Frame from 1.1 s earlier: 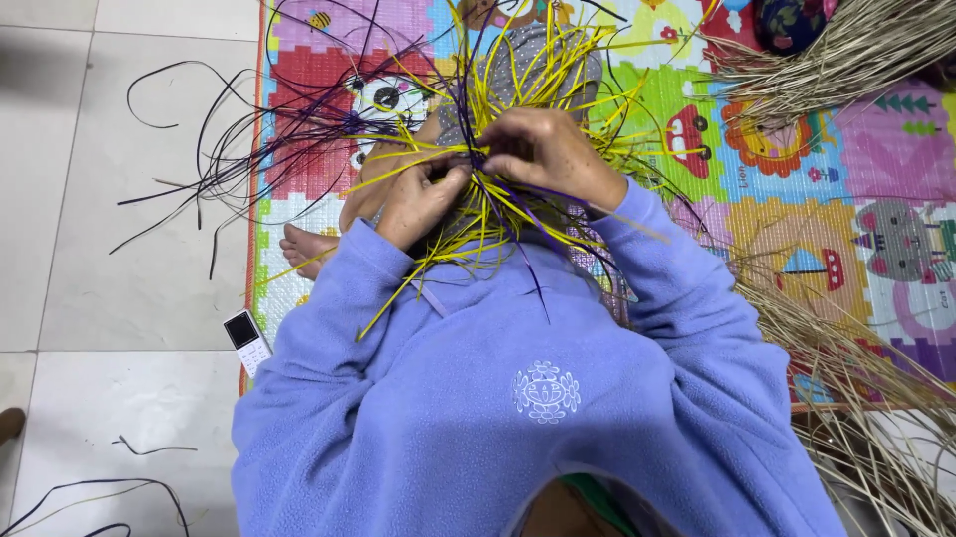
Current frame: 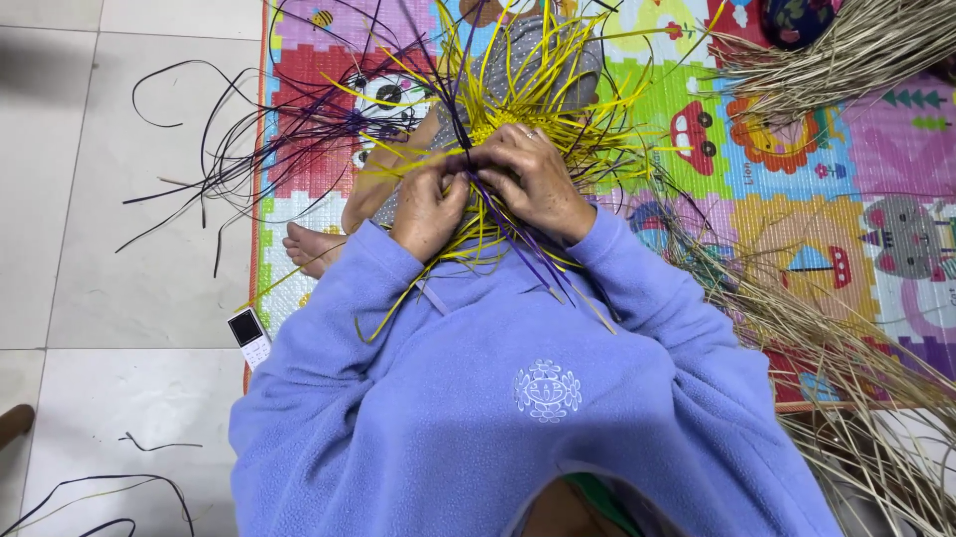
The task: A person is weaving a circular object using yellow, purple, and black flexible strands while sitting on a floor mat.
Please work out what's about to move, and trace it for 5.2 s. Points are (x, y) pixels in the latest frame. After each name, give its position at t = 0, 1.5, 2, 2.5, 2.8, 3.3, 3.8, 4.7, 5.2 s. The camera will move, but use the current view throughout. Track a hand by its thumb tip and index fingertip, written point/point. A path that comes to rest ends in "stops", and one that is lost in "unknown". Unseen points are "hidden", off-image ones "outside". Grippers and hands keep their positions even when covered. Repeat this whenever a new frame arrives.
right hand: (475, 174)/(469, 161) (478, 186)/(476, 185) (486, 185)/(481, 186) (460, 154)/(460, 151) (474, 182)/(491, 179) (481, 197)/(491, 186) (486, 165)/(468, 146) (489, 186)/(481, 188) (489, 192)/(483, 195)

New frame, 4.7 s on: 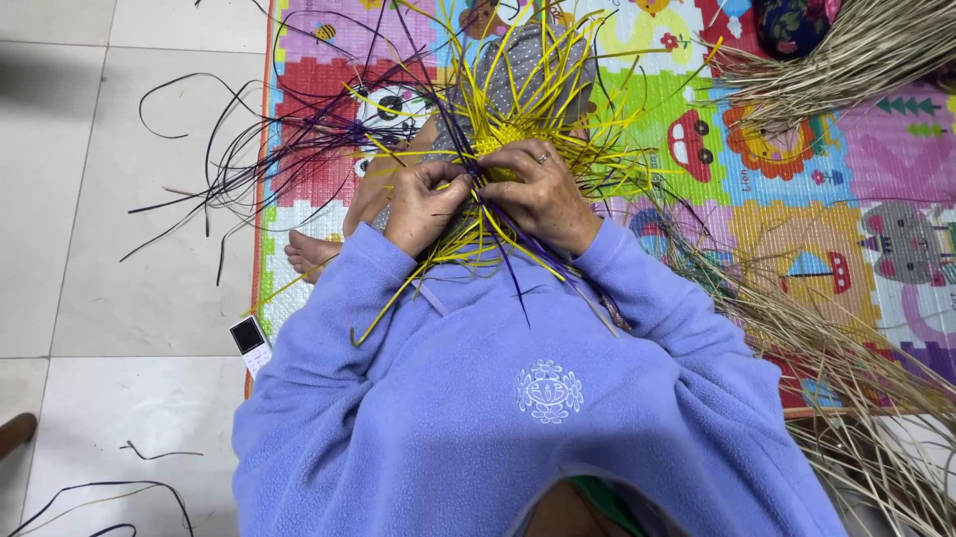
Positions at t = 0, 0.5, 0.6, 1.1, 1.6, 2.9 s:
right hand: (486, 191)/(478, 193) (486, 196)/(480, 200) (493, 187)/(482, 186) (484, 179)/(476, 161) (492, 164)/(485, 162) (427, 264)/(422, 262)

